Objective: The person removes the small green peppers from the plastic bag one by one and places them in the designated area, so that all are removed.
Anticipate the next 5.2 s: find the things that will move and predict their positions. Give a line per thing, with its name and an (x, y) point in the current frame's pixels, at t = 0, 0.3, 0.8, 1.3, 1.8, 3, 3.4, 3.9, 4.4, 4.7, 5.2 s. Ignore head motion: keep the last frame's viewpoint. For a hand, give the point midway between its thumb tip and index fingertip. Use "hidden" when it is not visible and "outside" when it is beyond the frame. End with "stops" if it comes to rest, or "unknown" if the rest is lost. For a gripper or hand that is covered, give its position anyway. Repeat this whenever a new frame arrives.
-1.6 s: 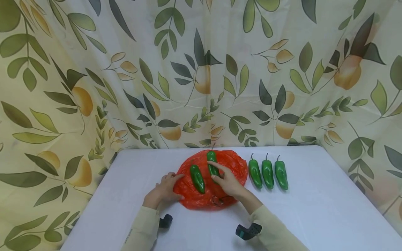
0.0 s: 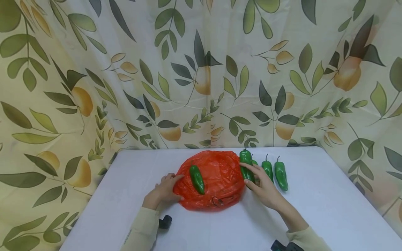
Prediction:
small green pepper: (247, 166) (252, 165) (266, 161) (273, 162) (285, 160) (296, 177) stops
right hand: (249, 171) (254, 170) (267, 165) (274, 166) (286, 164) (298, 174) (300, 174) (303, 174) (303, 173) (303, 169) (287, 167)

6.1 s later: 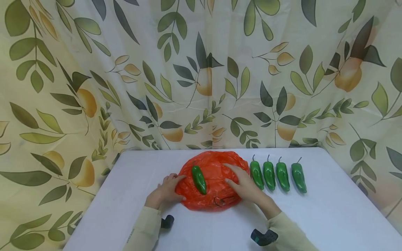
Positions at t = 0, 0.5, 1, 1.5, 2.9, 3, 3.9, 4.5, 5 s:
small green pepper: (199, 179) (199, 179) (199, 178) (202, 176) (223, 175) (225, 175) (238, 170) (248, 166) (250, 167)
right hand: (232, 172) (208, 182) (204, 185) (206, 180) (227, 181) (229, 181) (247, 176) (256, 164) (259, 167)

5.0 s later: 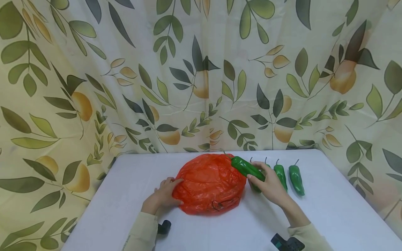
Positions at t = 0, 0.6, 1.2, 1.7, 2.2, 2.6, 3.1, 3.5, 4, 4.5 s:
small green pepper: (247, 169) (257, 162) (259, 161) (269, 155) (283, 154) (302, 157) (310, 167) (313, 177) stops
right hand: (256, 169) (263, 160) (265, 160) (276, 152) (287, 152) (306, 155) (313, 163) (316, 171) stops

